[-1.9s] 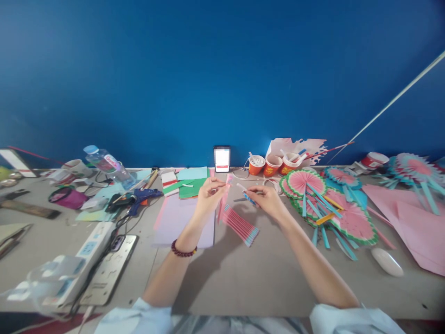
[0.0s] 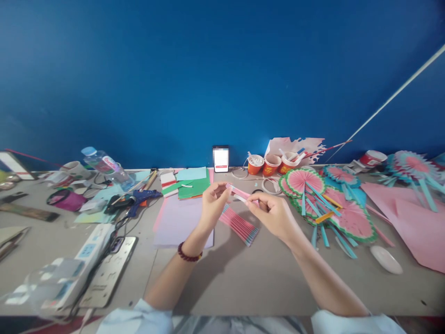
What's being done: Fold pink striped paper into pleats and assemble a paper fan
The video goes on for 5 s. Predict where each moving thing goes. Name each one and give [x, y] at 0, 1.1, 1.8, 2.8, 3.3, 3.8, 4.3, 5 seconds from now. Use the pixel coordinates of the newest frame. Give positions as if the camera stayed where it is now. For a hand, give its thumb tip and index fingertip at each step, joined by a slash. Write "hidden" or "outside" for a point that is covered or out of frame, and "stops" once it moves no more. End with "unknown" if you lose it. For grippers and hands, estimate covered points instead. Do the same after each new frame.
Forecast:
folded pink paper strip with blue edge: [240, 194] [232, 194] [241, 200] [241, 202] [241, 204] [242, 199] [242, 196] [239, 194]
white tape roll with blue core: [264, 208] [264, 216] [264, 233] [263, 230] [265, 233] [264, 228] [263, 226] [261, 222]
left hand: [233, 188]/[232, 186] [222, 184]/[221, 182] [238, 198]/[234, 193] [239, 202]/[239, 197] [238, 204]/[237, 201] [238, 196]/[241, 187] [238, 192]/[239, 188] [234, 189]/[232, 187]

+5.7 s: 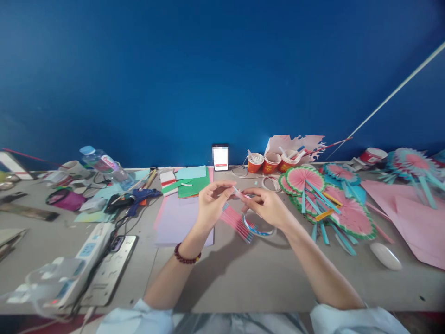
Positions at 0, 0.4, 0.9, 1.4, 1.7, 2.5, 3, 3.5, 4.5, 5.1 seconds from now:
folded pink paper strip with blue edge: [238, 194] [238, 194] [238, 190] [235, 189] [235, 189] [234, 190] [229, 188] [227, 186] [229, 187] [222, 185]
left hand: [235, 189]/[233, 187] [234, 190]/[233, 187] [245, 207]/[243, 180] [235, 186]/[238, 189] [234, 185]/[237, 188] [233, 185]/[237, 190] [235, 189]/[234, 189] [232, 185]/[230, 186] [242, 197]/[239, 190] [238, 189]/[238, 191]

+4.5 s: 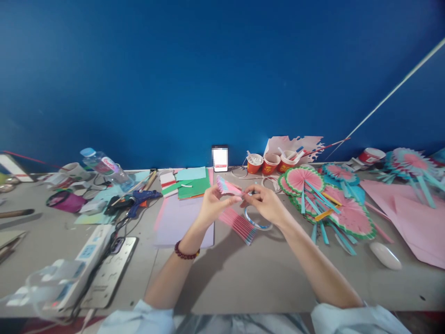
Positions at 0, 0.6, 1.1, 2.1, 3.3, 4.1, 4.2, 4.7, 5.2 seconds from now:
folded pink paper strip with blue edge: [229, 188] [222, 186] [217, 184] [218, 183] [214, 182] [210, 182] [210, 182] [208, 181] [205, 181]
white tape roll with blue core: [259, 217] [255, 217] [255, 218] [257, 217] [255, 213] [243, 199] [242, 200] [238, 198] [234, 194]
left hand: [242, 198]/[238, 191] [238, 190]/[238, 192] [233, 187]/[234, 189] [236, 189]/[235, 189] [232, 185]/[233, 188] [236, 190]/[230, 189] [235, 190]/[230, 189] [229, 185]/[225, 186] [227, 183]/[223, 186]

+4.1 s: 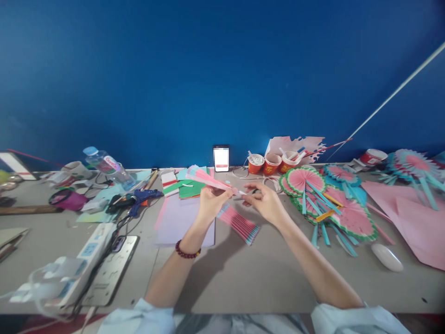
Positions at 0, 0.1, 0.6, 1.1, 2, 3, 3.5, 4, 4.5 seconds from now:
folded pink paper strip with blue edge: [212, 181] [212, 181] [209, 180] [207, 180] [211, 194] [207, 197] [206, 195] [208, 205] [217, 232]
white tape roll with blue core: [245, 199] [244, 199] [240, 198] [236, 194] [229, 197] [231, 200] [232, 196] [246, 196] hidden
left hand: [238, 190]/[232, 189] [237, 189]/[232, 189] [230, 185]/[227, 186] [228, 182]/[225, 185] [237, 201]/[233, 201] [238, 204]/[237, 202] [240, 202]/[236, 202] [245, 204]/[243, 202] [247, 213]/[252, 210]
right hand: [243, 196]/[245, 188] [242, 195]/[244, 189] [243, 194]/[244, 188] [241, 193]/[240, 191] [238, 203]/[237, 203] [243, 207]/[238, 205] [247, 205]/[239, 203] [249, 206]/[243, 206] [252, 203]/[247, 207]

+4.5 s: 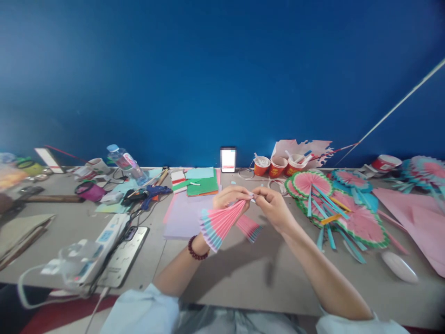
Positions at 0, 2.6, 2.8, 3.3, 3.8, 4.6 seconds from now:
folded pink paper strip with blue edge: [222, 220] [230, 191] [230, 193] [245, 204] [252, 200] [256, 203]
left hand: [250, 203]/[255, 201] [248, 204]/[249, 202] [251, 213]/[253, 212] [258, 221]/[257, 213] [241, 189]/[240, 191] [240, 187]/[241, 186]
right hand: [256, 197]/[250, 201] [238, 265]/[233, 266] [232, 193]/[230, 173] [235, 191]/[231, 180] [238, 186]/[236, 178] [242, 187]/[243, 183]

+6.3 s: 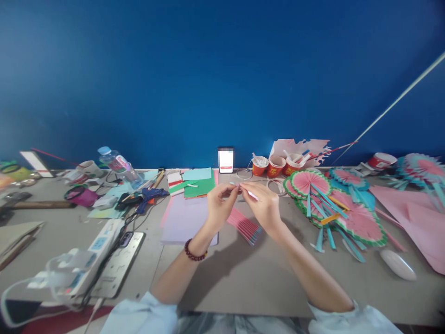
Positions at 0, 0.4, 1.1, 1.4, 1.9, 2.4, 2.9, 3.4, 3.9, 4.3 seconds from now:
folded pink paper strip with blue edge: [247, 191] [240, 190] [242, 190] [242, 189] [242, 188] [239, 188] [239, 187] [239, 186] [242, 189] [255, 212]

